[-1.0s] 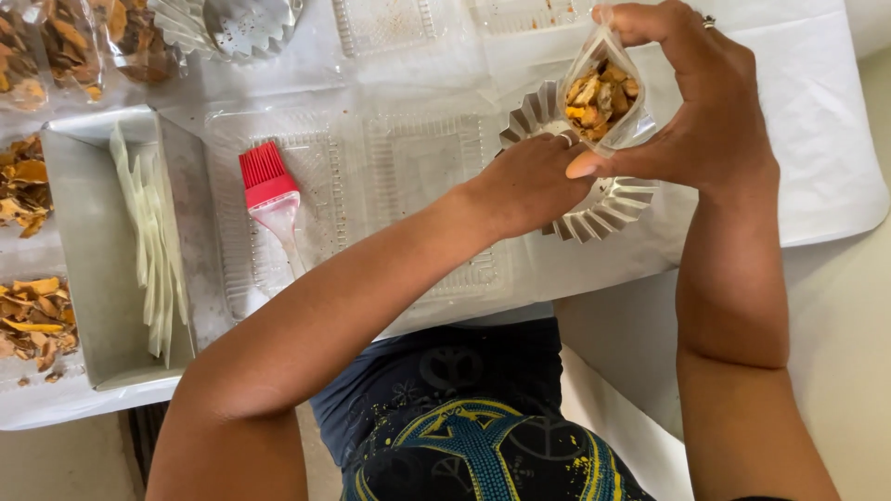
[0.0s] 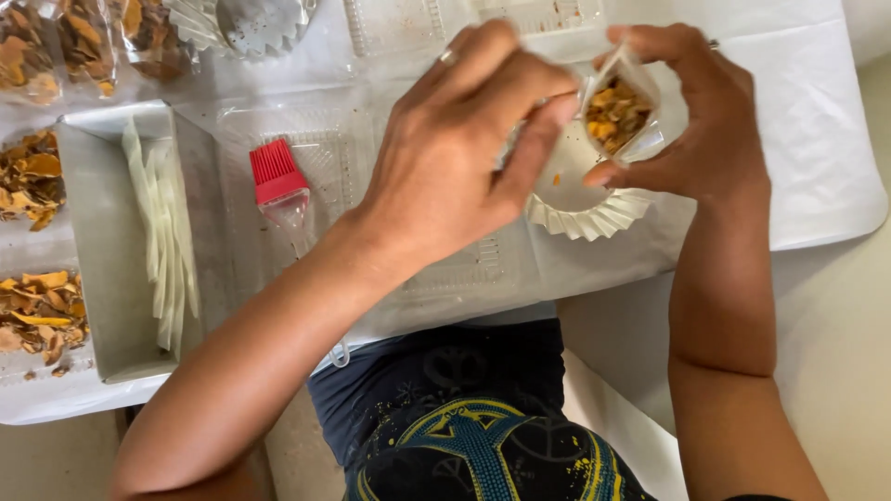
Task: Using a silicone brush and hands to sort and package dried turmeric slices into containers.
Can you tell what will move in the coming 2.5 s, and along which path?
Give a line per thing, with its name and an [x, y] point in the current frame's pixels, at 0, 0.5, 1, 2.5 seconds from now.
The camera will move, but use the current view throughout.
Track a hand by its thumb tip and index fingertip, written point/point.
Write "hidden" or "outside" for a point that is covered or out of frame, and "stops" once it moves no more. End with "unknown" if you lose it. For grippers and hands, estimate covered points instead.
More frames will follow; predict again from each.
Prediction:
small clear plastic bag of turmeric slices: [618, 109] [642, 106] [631, 113] [457, 202]
left hand: [560, 116]/[570, 105] [547, 195]/[546, 198] [566, 182]/[570, 183] [431, 239]/[434, 202]
right hand: [586, 182]/[628, 50] [606, 181]/[650, 49] [593, 186]/[642, 57] [525, 156]/[492, 128]

